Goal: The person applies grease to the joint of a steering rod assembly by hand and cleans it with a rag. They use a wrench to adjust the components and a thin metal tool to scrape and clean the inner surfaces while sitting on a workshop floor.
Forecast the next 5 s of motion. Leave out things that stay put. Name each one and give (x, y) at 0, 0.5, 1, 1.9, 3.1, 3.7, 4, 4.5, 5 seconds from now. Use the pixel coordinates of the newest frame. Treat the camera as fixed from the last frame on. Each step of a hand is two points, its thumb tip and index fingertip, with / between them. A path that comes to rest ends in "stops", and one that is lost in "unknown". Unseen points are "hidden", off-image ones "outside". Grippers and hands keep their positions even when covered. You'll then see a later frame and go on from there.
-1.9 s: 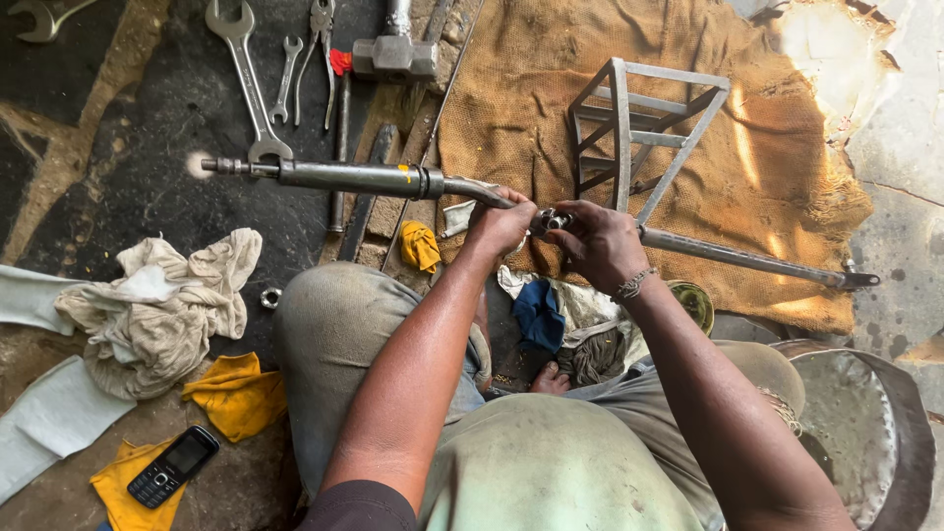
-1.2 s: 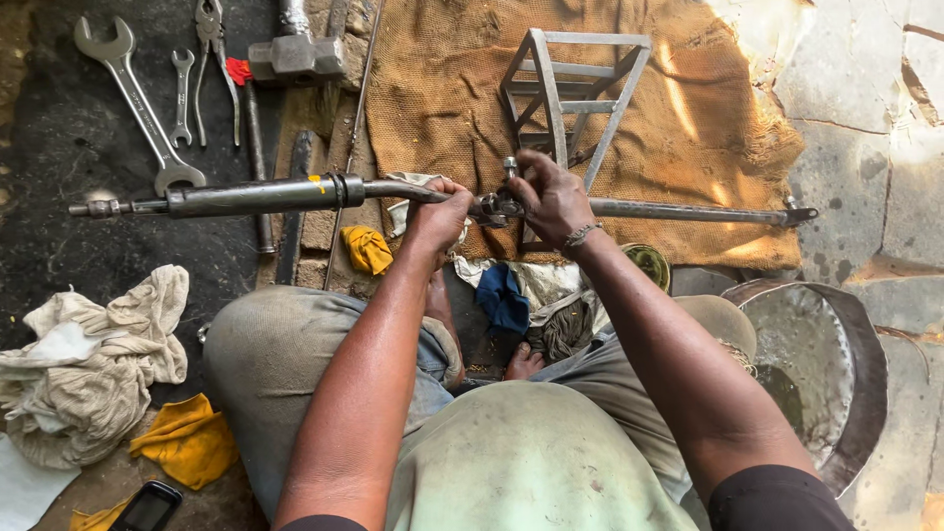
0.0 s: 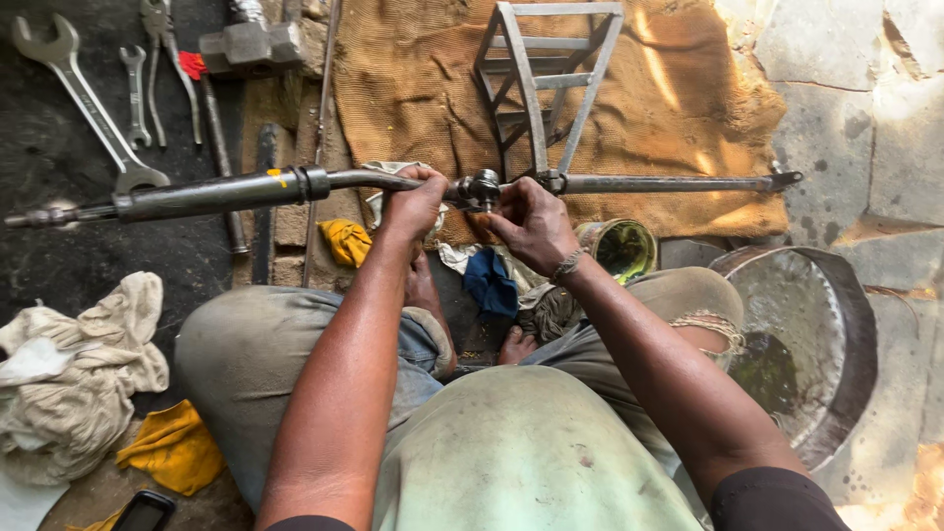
right hand: (488, 219)/(503, 203) (501, 228)/(491, 165) (467, 203)/(475, 159) (465, 202)/(464, 169) (475, 176)/(491, 161) (469, 166)/(479, 163) (470, 164)/(480, 162) (466, 154)/(482, 165) (472, 171)/(481, 156)

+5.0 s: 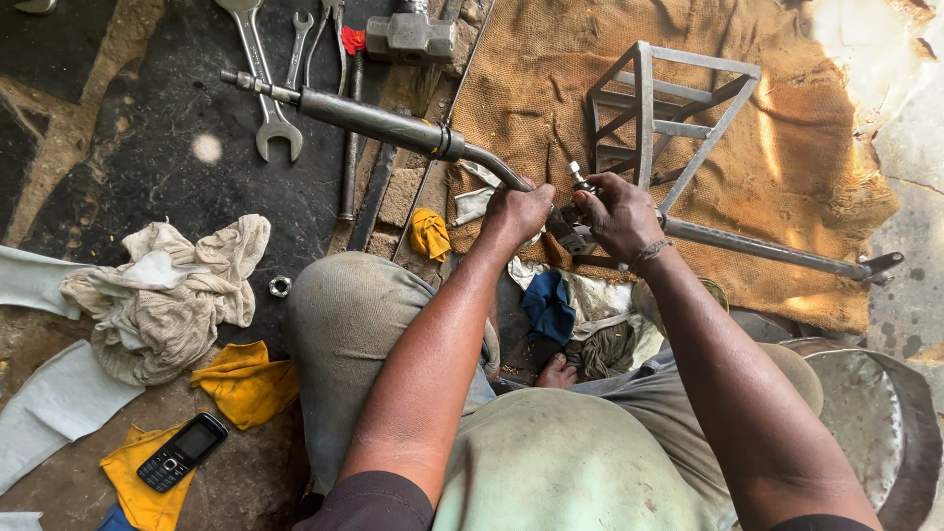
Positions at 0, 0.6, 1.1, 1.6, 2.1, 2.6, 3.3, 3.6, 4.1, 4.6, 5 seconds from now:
steering rod assembly with ball joint: (561, 226) (563, 230) (565, 232) (567, 230) (571, 232) (562, 232) (567, 235) (556, 231) (563, 239) stops
left hand: (549, 188)/(539, 209) (554, 187)/(545, 207) (558, 190)/(550, 214) (557, 189)/(549, 212) (564, 187)/(542, 204) (556, 188)/(541, 206) (558, 191)/(546, 211) (553, 190)/(555, 208) (551, 193)/(541, 217) (550, 191)/(542, 214) (505, 161)/(507, 187)
right hand: (578, 195)/(588, 184) (571, 186)/(579, 192) (590, 195)/(588, 192) (580, 194)/(589, 201) (594, 198)/(593, 195) (577, 190)/(582, 201) (581, 197)/(575, 195) (572, 200)/(586, 212) (612, 265)/(616, 263) (602, 264)/(601, 249) (603, 275)/(599, 255)

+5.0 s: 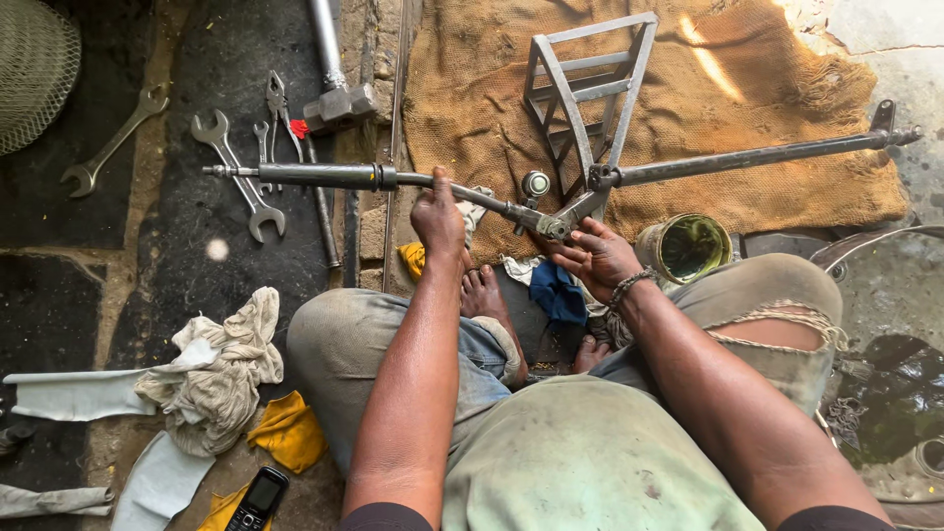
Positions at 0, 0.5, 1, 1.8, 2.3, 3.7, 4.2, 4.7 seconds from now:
steering rod assembly with ball joint: (525, 217) (526, 215) (518, 218) (512, 225) (518, 220) (506, 212) stops
small off-white rag: hidden hidden hidden hidden hidden (396, 259) (227, 313) (226, 303)
left hand: (437, 169)/(453, 191) (441, 169)/(457, 187) (455, 170)/(465, 188) (472, 172)/(473, 184) (458, 184)/(450, 195) (366, 202)/(360, 197) (208, 285)/(197, 285) (256, 300)/(231, 298)
right hand: (573, 233)/(570, 218) (574, 233)/(573, 218) (589, 240)/(583, 234) (596, 265)/(599, 261) (592, 248)/(591, 242) (851, 289)/(848, 283) unknown

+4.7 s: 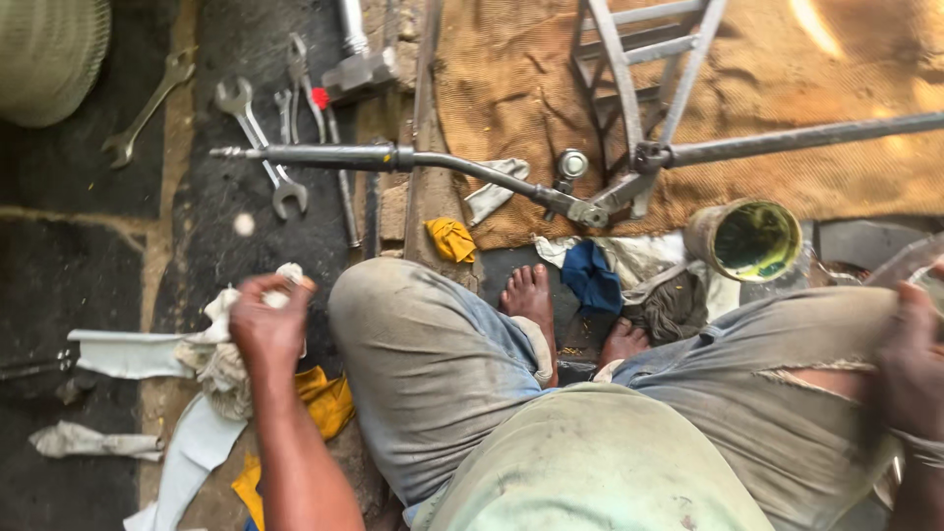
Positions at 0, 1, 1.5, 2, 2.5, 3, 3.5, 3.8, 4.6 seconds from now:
small off-white rag: (283, 283) (458, 262) (574, 248) (608, 246) (571, 260) (571, 264) (642, 261) (648, 264) (618, 300)
silver hex nut: hidden hidden (611, 251) (618, 254) (625, 257) (586, 221) (579, 226) (607, 260) (610, 268)
left hand: (311, 281)/(288, 279) (608, 238)/(613, 226) (597, 249)/(587, 222) (602, 248)/(619, 224) (582, 234)/(580, 227) (596, 242)/(597, 223) (593, 238)/(594, 227) (612, 282)/(608, 249) (613, 282)/(614, 272)
right hand: (902, 323)/(908, 301) (624, 261)/(600, 262) (626, 250)/(621, 241) (611, 268)/(613, 251) (645, 256)/(640, 242) (627, 251)/(617, 238) (666, 266)/(669, 263) (661, 273)/(663, 256) (623, 291)/(622, 279)

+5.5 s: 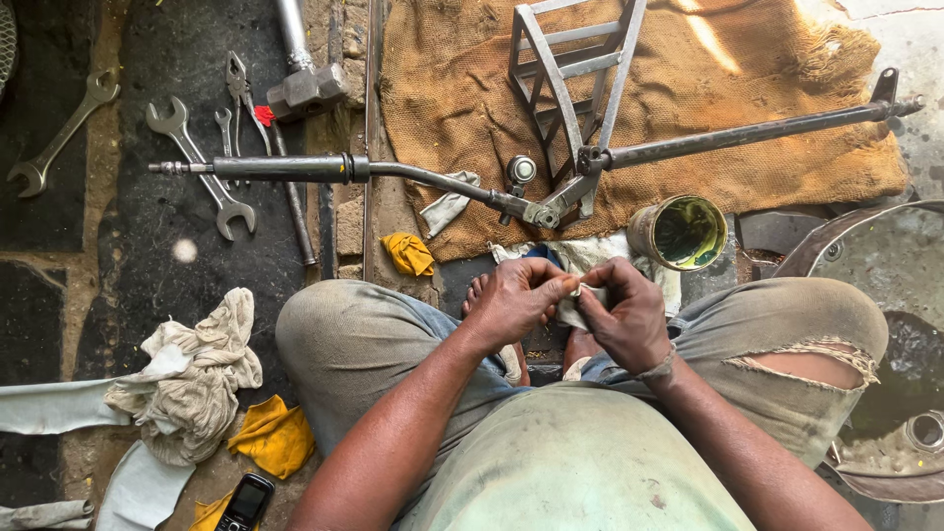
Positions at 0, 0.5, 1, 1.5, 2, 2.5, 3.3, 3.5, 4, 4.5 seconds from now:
small off-white rag: (575, 304) (576, 295) (577, 303) (569, 290) (565, 296) (561, 300) (556, 305) stops
silver hex nut: (574, 286) (574, 275) (565, 281) (495, 226) stops
left hand: (572, 283)/(567, 283) (572, 279)/(574, 275) (565, 292)/(569, 272) (488, 223)/(490, 224) (484, 220)/(488, 219) (490, 220)/(490, 216) (488, 223)/(484, 217) (485, 222)/(482, 217) (484, 221)/(489, 220) (486, 222)/(481, 215)
right hand: (581, 289)/(588, 284) (581, 279)/(590, 276) (570, 280)/(566, 278) (570, 272)/(570, 271) (561, 280)/(558, 280) (555, 289)/(554, 290) (552, 293)/(550, 295) stops

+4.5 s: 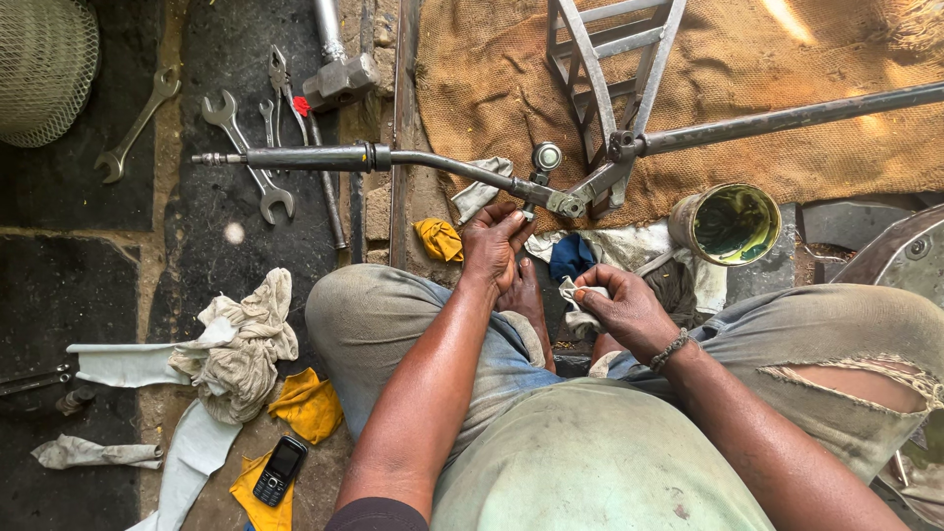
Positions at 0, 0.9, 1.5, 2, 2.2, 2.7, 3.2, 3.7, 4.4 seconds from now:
left hand: (518, 214)/(513, 207) (514, 210)/(515, 210) (513, 211)/(517, 214) (510, 208)/(519, 216) (501, 206)/(518, 216) (505, 207)/(516, 215) (508, 208)/(522, 215) (507, 210)/(518, 215) (523, 210)/(523, 211)

